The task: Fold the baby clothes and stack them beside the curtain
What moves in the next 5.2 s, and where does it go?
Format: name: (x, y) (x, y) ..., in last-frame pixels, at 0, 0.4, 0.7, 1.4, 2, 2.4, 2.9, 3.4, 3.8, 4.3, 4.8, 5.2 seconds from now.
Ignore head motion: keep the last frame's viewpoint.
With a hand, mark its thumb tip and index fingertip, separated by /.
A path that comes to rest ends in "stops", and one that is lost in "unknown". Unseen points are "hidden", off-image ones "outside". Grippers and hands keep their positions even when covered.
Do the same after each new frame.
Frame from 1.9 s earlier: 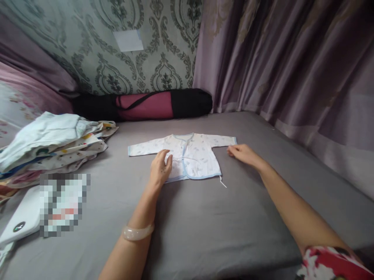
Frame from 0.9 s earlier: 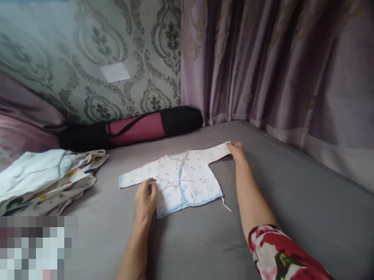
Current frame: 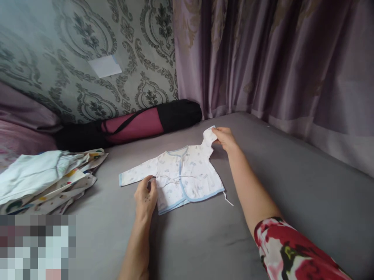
left hand: (154, 181)/(153, 177) (153, 181)/(153, 177) (153, 181)/(153, 177) (153, 181)/(153, 177) (158, 181)/(159, 176) (146, 180)/(146, 176) (125, 176)/(116, 179) (124, 166)/(121, 168) (140, 149)/(138, 150) (167, 143)/(165, 148) (148, 160)/(149, 156) (160, 166)/(161, 158)
right hand: (212, 130)/(210, 133) (195, 137)/(194, 140) (191, 141)/(188, 144) (190, 153)/(196, 145) (179, 158)/(180, 152) (177, 163)/(177, 156) (175, 163)/(175, 157) (175, 163)/(175, 157) (178, 154)/(178, 148) (181, 146)/(178, 153) (181, 155)/(181, 150) (187, 154)/(181, 150)

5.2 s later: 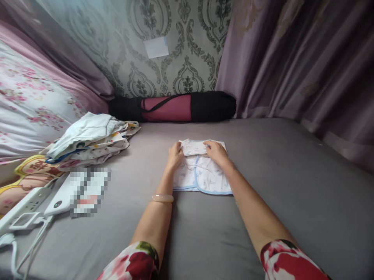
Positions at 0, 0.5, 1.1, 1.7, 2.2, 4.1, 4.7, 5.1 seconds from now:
left hand: (180, 150)/(183, 144) (186, 149)/(187, 141) (192, 149)/(185, 143) (186, 147)/(181, 141) (190, 151)/(185, 145) (174, 151)/(176, 148) unknown
right hand: (209, 147)/(204, 142) (209, 149)/(207, 146) (198, 151)/(199, 144) (205, 148)/(209, 140) (208, 147)/(214, 141) (176, 150)/(177, 142) (197, 146)/(200, 140) (199, 176)/(199, 163)

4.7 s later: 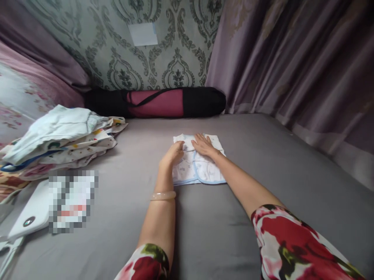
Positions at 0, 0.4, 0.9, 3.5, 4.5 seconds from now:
white baby shirt with blue trim: (199, 159) (200, 159) (202, 159) (208, 170) (204, 160)
right hand: (193, 140)/(195, 135) (199, 169)/(197, 156) (206, 167)/(200, 158) (254, 189)/(255, 192) (230, 155)/(227, 154)

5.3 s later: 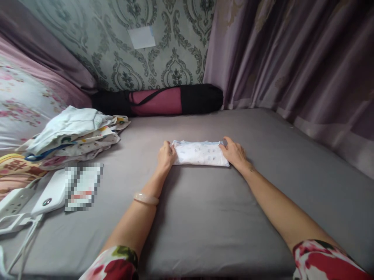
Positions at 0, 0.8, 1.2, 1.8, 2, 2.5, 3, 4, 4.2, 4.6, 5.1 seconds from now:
left hand: (172, 146)/(171, 144) (190, 152)/(191, 146) (191, 154)/(189, 146) (196, 154)/(196, 146) (197, 155)/(196, 147) (192, 152)/(187, 144) (185, 150)/(179, 143) (191, 153)/(186, 145) (193, 152)/(190, 144) (198, 155)/(196, 147) (183, 144)/(186, 139)
right hand: (221, 145)/(223, 139) (193, 154)/(192, 145) (193, 155)/(191, 146) (200, 155)/(198, 146) (201, 156)/(197, 147) (204, 154)/(204, 145) (211, 151)/(215, 142) unknown

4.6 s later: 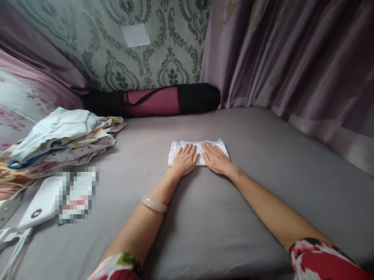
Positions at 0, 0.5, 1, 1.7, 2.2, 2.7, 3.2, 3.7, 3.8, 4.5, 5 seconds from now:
white baby shirt with blue trim: (199, 153) (199, 154) (200, 153) (199, 154) (199, 154) (198, 153) (202, 142) (201, 150) (200, 151) stops
left hand: (199, 155)/(196, 147) (183, 144)/(186, 139) (184, 149)/(189, 141) (193, 153)/(190, 145) (180, 146)/(183, 142) (181, 147)/(180, 146) (182, 133)/(175, 135) (175, 159)/(184, 156) (175, 162)/(184, 159) (188, 152)/(190, 146) (198, 150)/(196, 143)

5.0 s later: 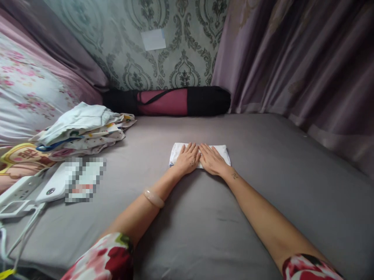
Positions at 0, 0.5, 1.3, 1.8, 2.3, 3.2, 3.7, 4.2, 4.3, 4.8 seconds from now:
left hand: (200, 153)/(199, 145) (200, 154)/(198, 146) (199, 153)/(195, 145) (193, 151)/(188, 144) (192, 151)/(188, 145) (182, 144)/(183, 142) (175, 140)/(180, 143) (173, 138)/(178, 142) stops
right hand: (202, 155)/(200, 145) (202, 155)/(199, 146) (202, 154)/(202, 146) (207, 153)/(207, 145) (207, 153)/(207, 146) (212, 151)/(215, 144) (209, 152)/(212, 145) (194, 152)/(196, 144) (194, 152)/(196, 145) (188, 151)/(190, 143)

